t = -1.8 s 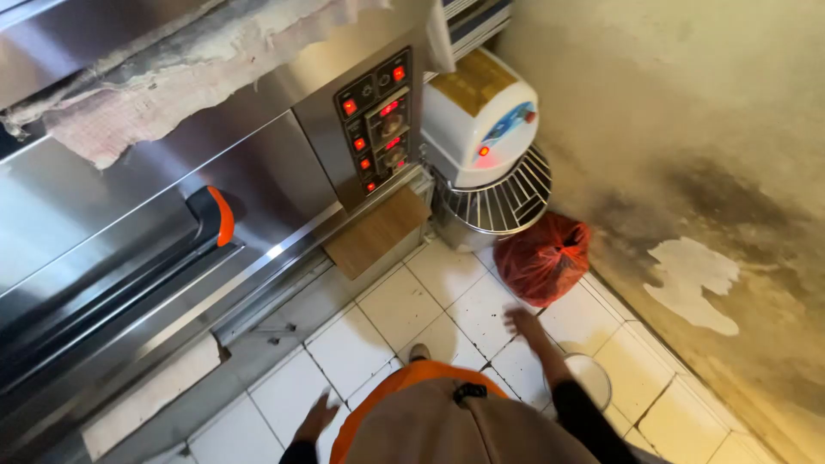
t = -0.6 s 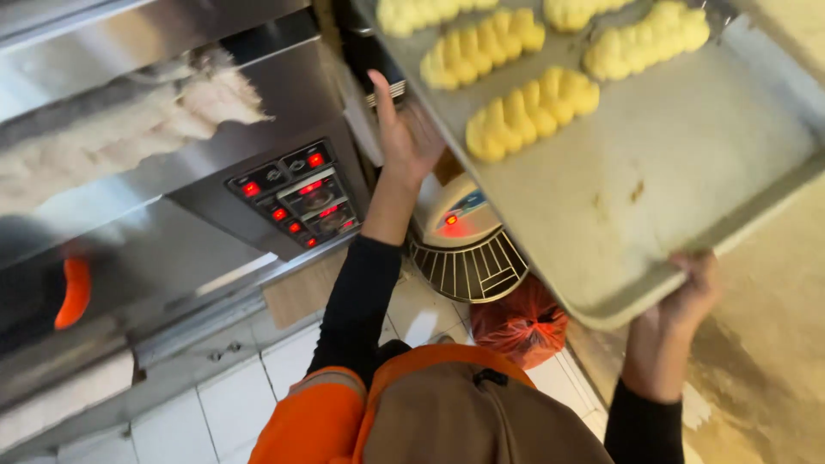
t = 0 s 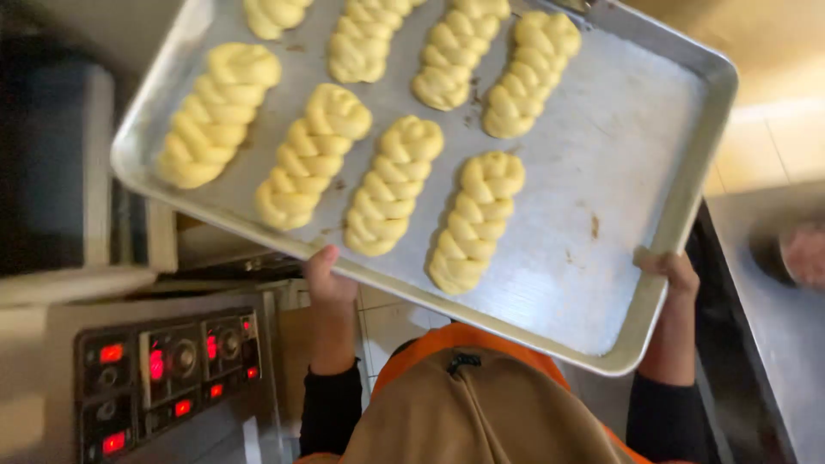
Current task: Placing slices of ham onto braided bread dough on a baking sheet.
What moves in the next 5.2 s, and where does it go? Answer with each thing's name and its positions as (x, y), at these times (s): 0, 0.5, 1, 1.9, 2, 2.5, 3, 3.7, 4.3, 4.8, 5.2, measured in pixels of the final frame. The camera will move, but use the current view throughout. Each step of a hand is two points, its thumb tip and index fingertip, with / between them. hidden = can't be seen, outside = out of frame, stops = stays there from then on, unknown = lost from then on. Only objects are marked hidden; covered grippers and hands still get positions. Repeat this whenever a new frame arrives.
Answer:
metal baking tray of braided dough: (432, 161) (498, 109) (578, 152) (606, 95) (605, 96) (629, 116) (602, 84) stops
steel bowl of ham slices: (797, 255) (797, 255) (797, 255) (797, 255) (797, 255) outside (575, 17) (685, 249) (667, 226) stops
left hand: (333, 257)/(321, 206) (402, 229)/(403, 192) (467, 184)/(462, 139) (490, 172)/(477, 175) (461, 146)/(447, 155) outside (511, 11)/outside (656, 220)/(691, 193) (546, 121)/(569, 104) (567, 153)/(585, 137) (577, 158)/(585, 143)
right hand: (666, 266)/(648, 231) (682, 320)/(692, 298) (674, 322)/(688, 307) (734, 227)/(736, 235) (734, 228)/(738, 231) (742, 267)/(777, 272) (710, 246)/(706, 231) (718, 303)/(733, 303) (687, 227)/(696, 220) (610, 160)/(614, 149) (608, 154)/(616, 145)

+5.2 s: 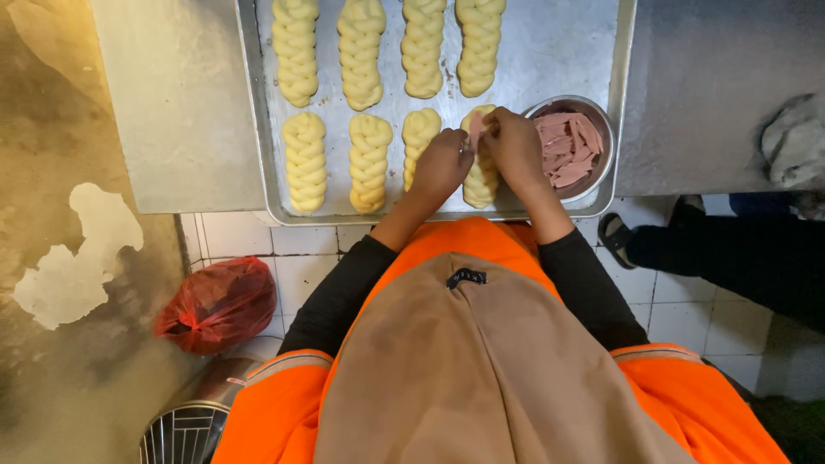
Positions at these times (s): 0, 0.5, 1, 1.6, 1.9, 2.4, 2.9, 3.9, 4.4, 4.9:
pink ham strip: (474, 130) (479, 128) (477, 126) (506, 120) (491, 129) (495, 121) stops
pink ham strip: hidden hidden hidden (464, 125) (471, 117) (476, 132) (488, 129) (476, 119) stops
pink ham strip: hidden hidden hidden hidden hidden hidden hidden (518, 150) (497, 157) (484, 169)
left hand: (470, 154)/(466, 139) (478, 149)/(465, 152) (476, 145)/(464, 147) (464, 129)/(472, 127) (470, 129)/(463, 109) (479, 137)/(472, 130) (486, 149)/(482, 130) (495, 132)/(505, 125) (487, 173)/(488, 160) (460, 156)/(462, 155)
right hand: (487, 136)/(486, 126) (500, 137)/(495, 129) (481, 145)/(478, 134) (518, 125)/(514, 102) (497, 136)/(498, 103) (513, 126)/(515, 107) (556, 160)/(584, 128) (521, 149)/(506, 140) (495, 181)/(497, 172) (493, 171)/(491, 166)

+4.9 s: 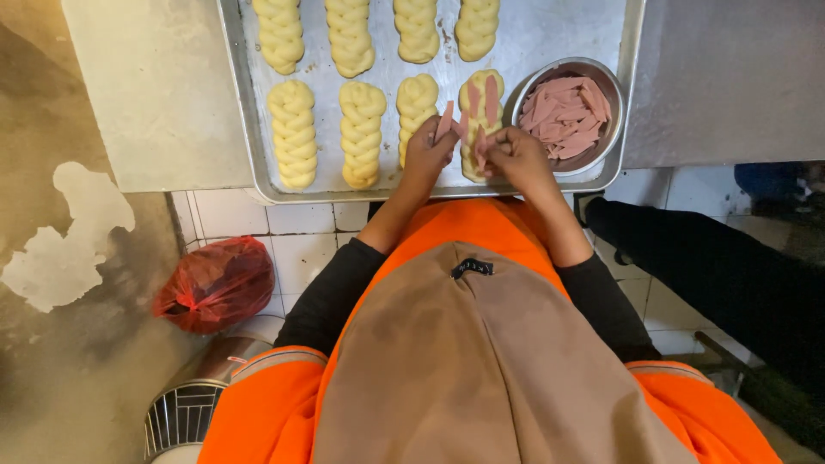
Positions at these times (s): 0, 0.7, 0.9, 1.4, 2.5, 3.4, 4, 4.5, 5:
pink ham strip: hidden hidden hidden hidden hidden (463, 125) (494, 152) (487, 148) hidden
left hand: (456, 133)/(457, 131) (453, 135)/(450, 132) (451, 136)/(448, 130) (462, 136)/(455, 132) (442, 127)/(435, 123) (459, 136)/(451, 128) (456, 129)/(456, 125) (478, 166)/(476, 164) (442, 135)/(449, 134)
right hand: (490, 149)/(488, 143) (472, 156)/(487, 143) (473, 150)/(485, 140) (498, 140)/(497, 131) (495, 139)/(490, 129) (471, 133)/(465, 127) (503, 146)/(499, 135) (493, 141)/(501, 128) (474, 124)/(465, 120)

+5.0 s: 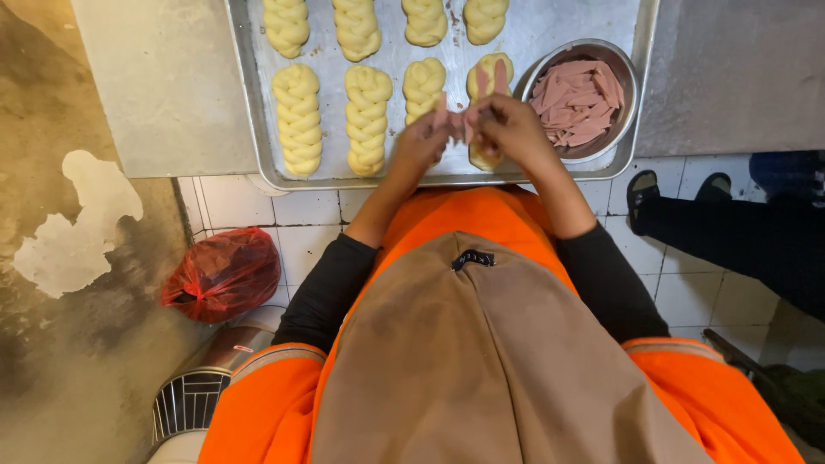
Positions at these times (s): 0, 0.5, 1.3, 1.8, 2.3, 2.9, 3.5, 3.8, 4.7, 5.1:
pink ham strip: (470, 125) (429, 81) (415, 92) (424, 95) stops
pink ham strip: hidden hidden (424, 76) (441, 92) stops
pink ham strip: hidden (367, 102) (367, 95) (418, 120) (438, 137) (447, 146) stops
pink ham strip: hidden (392, 128) (378, 128) (406, 129) (410, 128) (419, 137) (422, 143) (422, 148) (429, 145) (442, 147)
pink ham strip: hidden hidden hidden hidden hidden hidden hidden (403, 139) (387, 122) (372, 105)
left hand: (448, 129)/(455, 128) (388, 122)/(388, 97) (372, 104)/(385, 90) (414, 129)/(417, 126) (418, 131)/(419, 123) (416, 137)/(419, 132) (412, 135)/(413, 129) (410, 145)/(411, 139) (381, 118)/(383, 108) (369, 90)/(367, 83)
right hand: (480, 118)/(471, 113) (426, 78)/(434, 61) (421, 73)/(422, 73) (428, 117)/(424, 113) (446, 137)/(444, 118) (553, 99)/(553, 84) (498, 129)/(493, 117) (448, 155)/(437, 150) (433, 157)/(434, 148) (477, 131)/(475, 124)

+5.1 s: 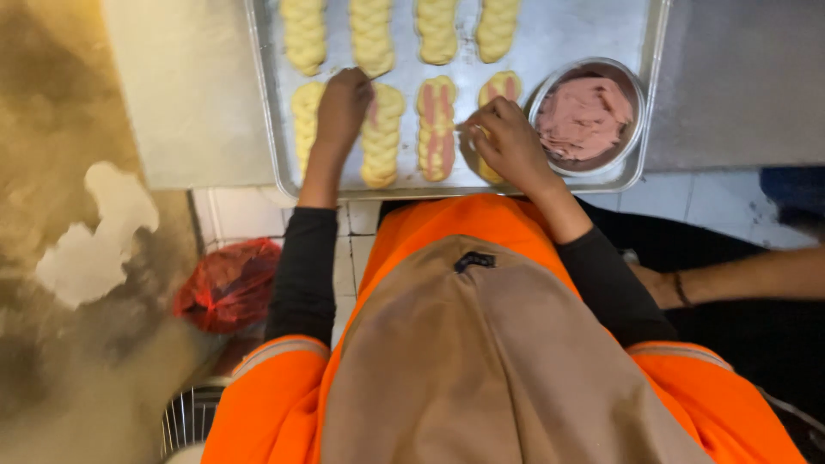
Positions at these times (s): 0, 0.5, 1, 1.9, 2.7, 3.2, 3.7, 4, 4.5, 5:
pink ham strip: (373, 110) (429, 98) stops
pink ham strip: hidden hidden hidden hidden (506, 122) (459, 118) (436, 107) (443, 96) stops
pink ham strip: hidden hidden hidden hidden hidden hidden hidden (413, 129) (440, 146) (442, 157)
small bunch of ham strips: hidden hidden hidden (652, 138) (487, 117) (379, 110) (390, 127) (394, 122) (387, 127) (402, 131)
left hand: (369, 95)/(367, 88) (373, 92)/(369, 77) (393, 102)/(396, 86) (406, 114)/(415, 100) (483, 95)/(496, 83) (364, 92)/(373, 83) (389, 117)/(388, 100) (406, 127)/(401, 109) (399, 120)/(394, 106) (397, 115)/(400, 106)
right hand: (474, 132)/(471, 126) (567, 122)/(584, 82) (577, 116)/(589, 100) (656, 132)/(661, 124) (496, 135)/(507, 116) (470, 107)/(464, 97) (450, 105)/(448, 92) (424, 121)/(420, 118) (451, 144)/(449, 140) (455, 153)/(451, 152)

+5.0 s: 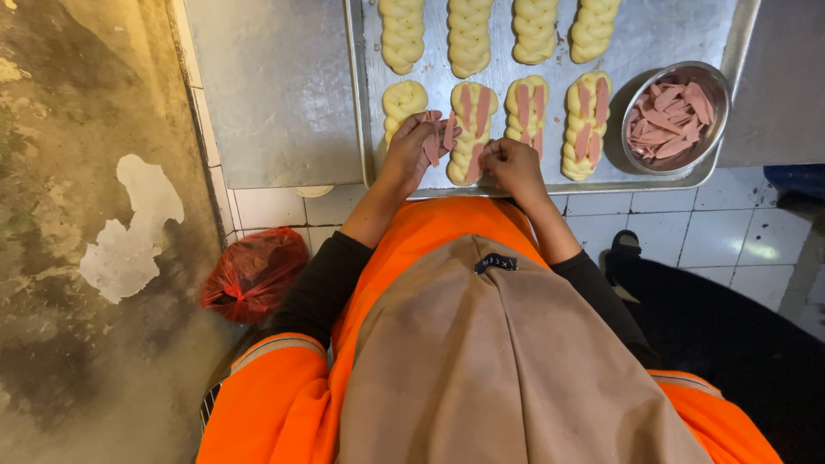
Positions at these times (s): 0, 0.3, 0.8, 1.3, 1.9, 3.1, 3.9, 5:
pink ham strip: (474, 161) (475, 161) hidden hidden (499, 164) stops
pink ham strip: hidden hidden hidden (468, 137) (534, 141) (486, 164) stops
small bunch of ham strips: (438, 137) (441, 137) (450, 140) (457, 136) (455, 127) (456, 130) (460, 129) (478, 137)
left hand: (435, 121)/(437, 111) (436, 123)/(440, 112) (438, 132)/(452, 116) (451, 113)/(487, 117) (472, 127)/(485, 121) (448, 115)/(456, 104) (446, 132)/(456, 108) (469, 135)/(473, 122)
right hand: (488, 158)/(484, 157) (484, 149)/(487, 148) (467, 144)/(472, 135) (470, 156)/(486, 143) (490, 165)/(500, 156) (496, 174)/(491, 172) (481, 123)/(477, 118) (556, 168)/(550, 159)

